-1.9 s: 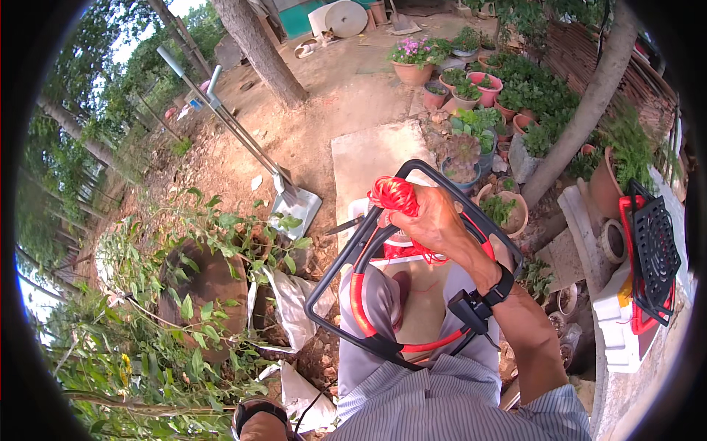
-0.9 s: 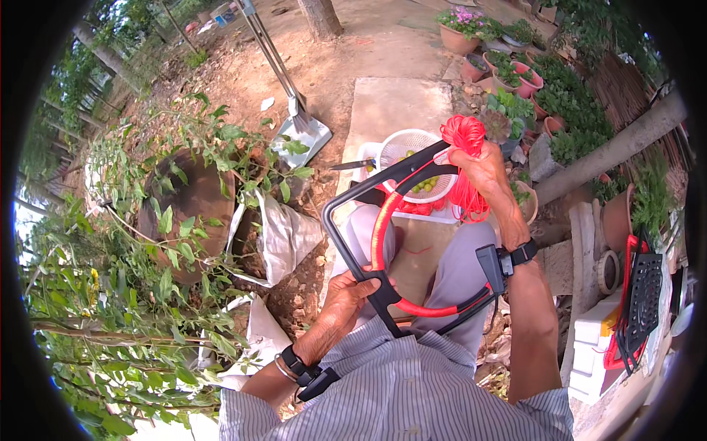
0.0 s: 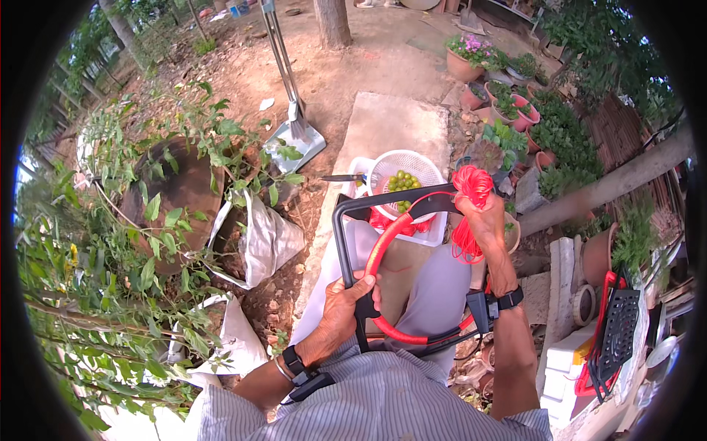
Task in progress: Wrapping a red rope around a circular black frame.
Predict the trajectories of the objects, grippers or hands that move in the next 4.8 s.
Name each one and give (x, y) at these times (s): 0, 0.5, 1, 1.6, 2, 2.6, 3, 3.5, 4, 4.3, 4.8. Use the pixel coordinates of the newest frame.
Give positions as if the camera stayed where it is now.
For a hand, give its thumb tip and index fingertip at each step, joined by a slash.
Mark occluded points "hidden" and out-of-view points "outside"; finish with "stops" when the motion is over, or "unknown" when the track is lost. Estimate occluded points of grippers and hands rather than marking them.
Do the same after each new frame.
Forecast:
red rope bundle: (470, 207) (463, 208) (458, 208) (456, 209) (456, 211) (458, 220) (460, 220) (461, 222) (463, 219) (461, 220) (471, 211)
black frame with red-wrapped ring: (422, 267) (418, 268) (415, 271) (413, 270) (414, 275) (416, 279) (416, 280) (417, 281) (420, 274) stops
left hand: (372, 277)/(379, 278) (364, 266)/(380, 271) (348, 259)/(379, 270) (357, 284)/(359, 281) (362, 280)/(364, 274) (367, 279)/(370, 271) (367, 327)/(372, 313) (373, 322)/(375, 318) (371, 312)/(374, 310) (368, 311)/(371, 306) (348, 205)/(341, 175)
right hand: (460, 199)/(461, 197) (454, 197)/(455, 194) (447, 198)/(447, 188) (444, 199)/(444, 188) (444, 201)/(446, 190) (449, 209)/(450, 205) (450, 209)/(451, 208) (450, 211)/(453, 209) (453, 207)/(455, 202) (452, 208)/(452, 206) (464, 200)/(464, 202)

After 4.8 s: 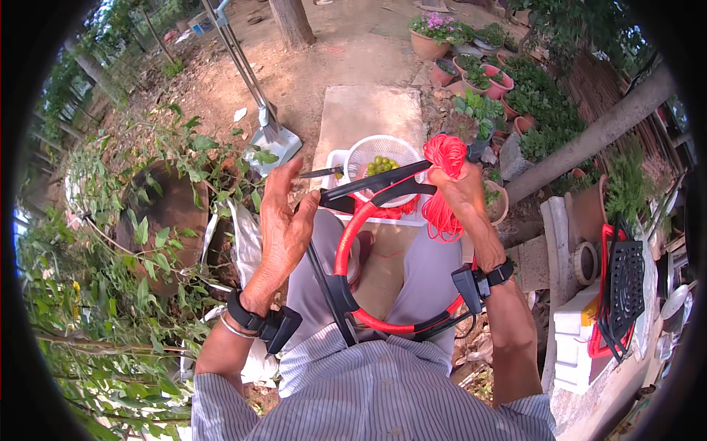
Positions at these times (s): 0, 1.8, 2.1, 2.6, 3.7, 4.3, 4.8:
red rope bundle: (444, 182) (450, 164) (487, 139) (447, 91) (378, 138) (364, 180) (352, 181)
black frame with red-wrapped ring: (398, 254) (383, 245) (385, 226) (381, 218) (411, 264) (406, 270) (402, 264)
left hand: (314, 194)/(303, 167) (370, 190)/(374, 190) (343, 179)/(346, 186) (316, 190)/(319, 196) (359, 243)/(363, 245) stops
right hand: (435, 172)/(436, 174) (435, 142)/(435, 145) (486, 99)/(474, 107) (449, 32)/(425, 44) (390, 157)/(394, 141) (397, 200)/(396, 178) (379, 192)/(377, 184)

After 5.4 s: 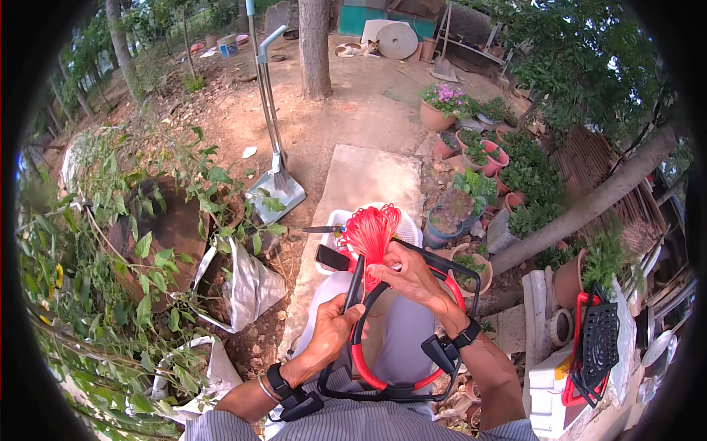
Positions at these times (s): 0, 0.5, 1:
red rope bundle: (373, 245) (390, 277) (402, 299)
black frame with red-wrapped ring: (404, 322) (412, 331) (420, 349)
left hand: (363, 305)/(366, 309) (376, 314)/(378, 314) (387, 321)/(393, 317)
right hand: (375, 272)/(382, 257) (390, 294)/(390, 282) (399, 307)/(409, 304)

